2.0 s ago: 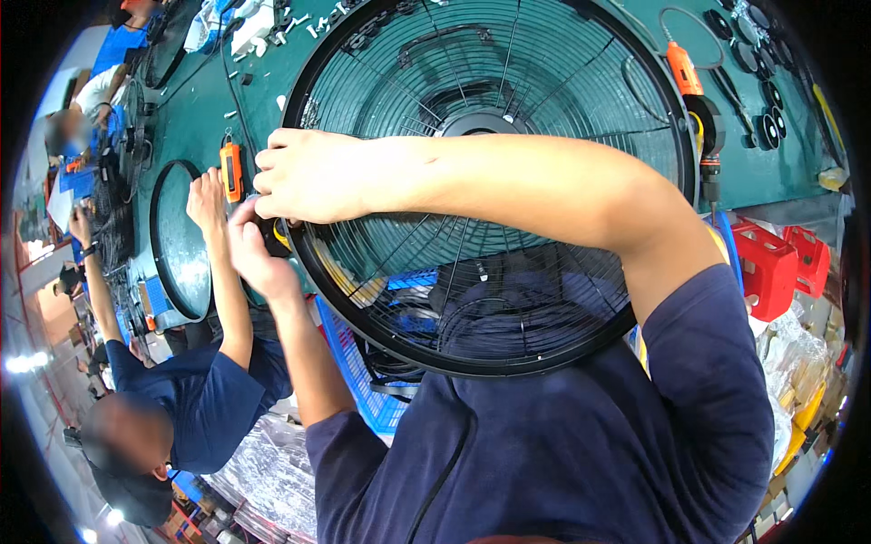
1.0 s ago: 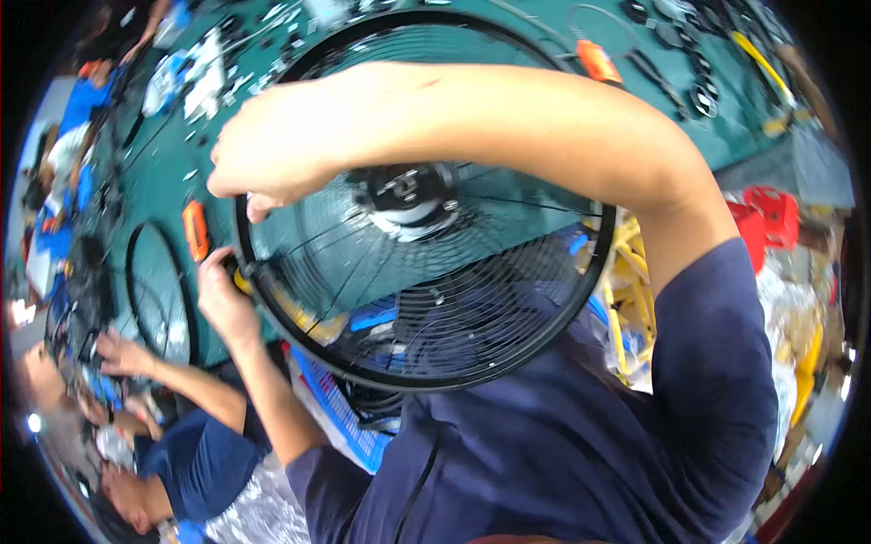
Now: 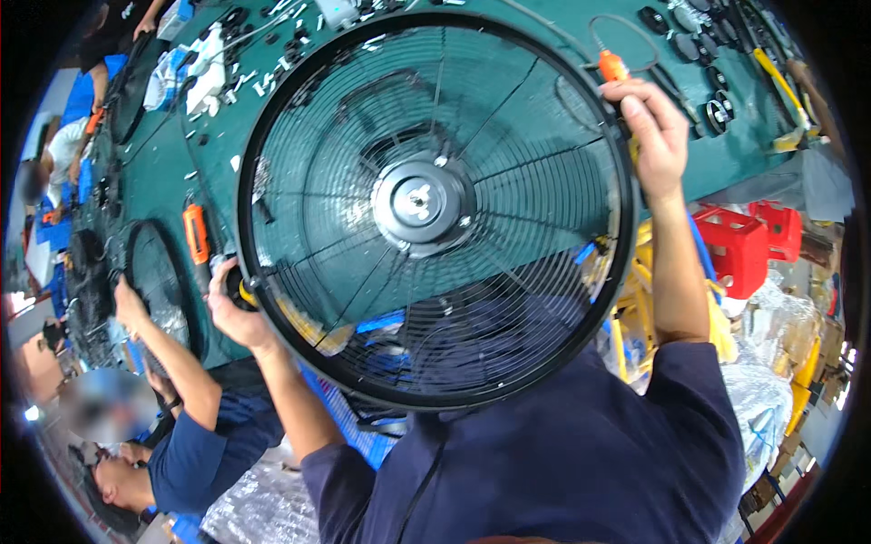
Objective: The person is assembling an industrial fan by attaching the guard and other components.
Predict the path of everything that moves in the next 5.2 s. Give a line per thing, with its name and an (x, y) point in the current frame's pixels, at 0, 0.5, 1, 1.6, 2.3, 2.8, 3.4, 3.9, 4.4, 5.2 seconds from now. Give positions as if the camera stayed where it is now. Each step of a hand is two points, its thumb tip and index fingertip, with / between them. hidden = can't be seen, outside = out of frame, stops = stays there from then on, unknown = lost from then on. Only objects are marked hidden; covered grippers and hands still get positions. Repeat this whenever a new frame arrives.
left hand: (210, 291)/(230, 261) (213, 285)/(229, 258) (230, 277)/(228, 258) (223, 283)/(227, 258) (207, 260)/(216, 242) (213, 272)/(207, 244) (209, 256)/(219, 245) (214, 271)/(223, 247) (226, 275)/(229, 253) (210, 252)/(218, 240)

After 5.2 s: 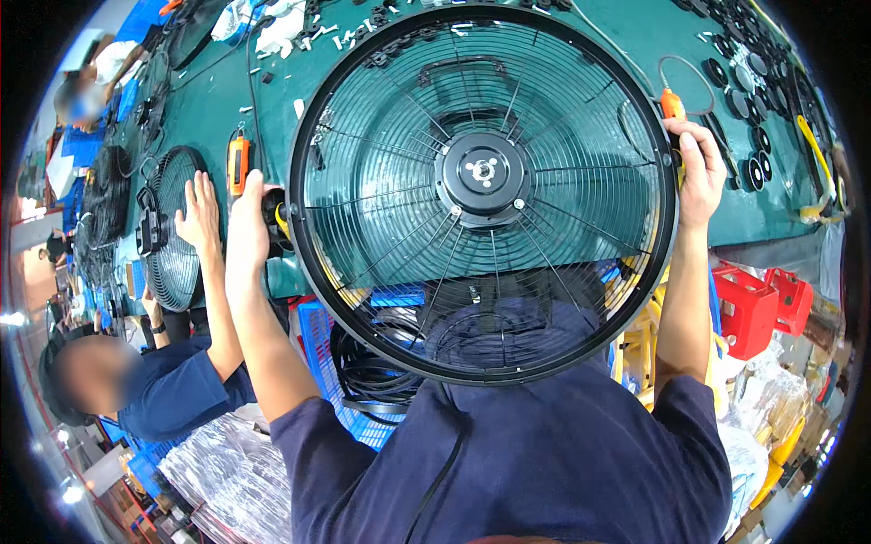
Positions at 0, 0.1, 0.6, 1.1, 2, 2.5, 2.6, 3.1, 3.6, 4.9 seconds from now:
left hand: (249, 186)/(257, 179) (255, 193)/(275, 189) (256, 179)/(279, 187) (256, 188)/(265, 178) (245, 207)/(267, 190) (249, 208)/(269, 189) (248, 203)/(264, 185) (249, 208)/(272, 191) (243, 205)/(270, 191) (246, 204)/(266, 185)

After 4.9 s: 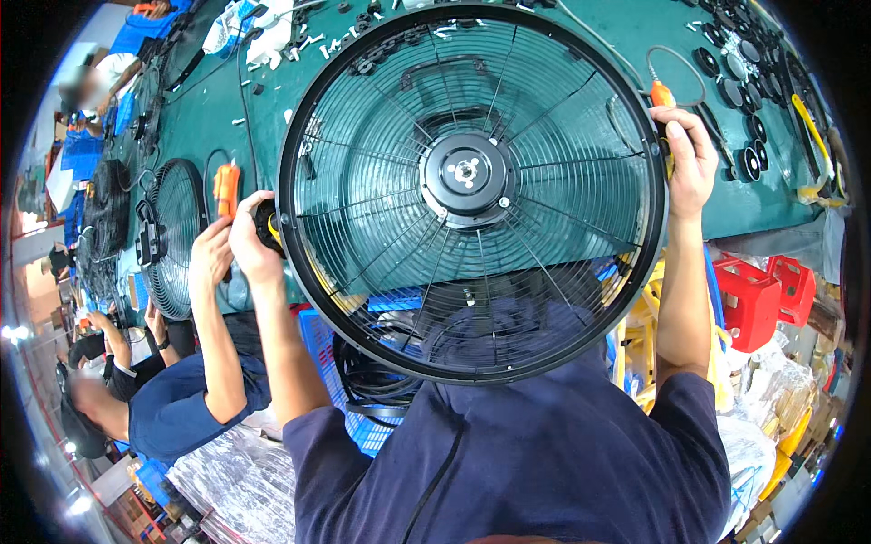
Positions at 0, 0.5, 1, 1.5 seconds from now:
left hand: (240, 214)/(259, 194) (247, 216)/(263, 198) (244, 200)/(273, 199) (242, 196)/(271, 193)

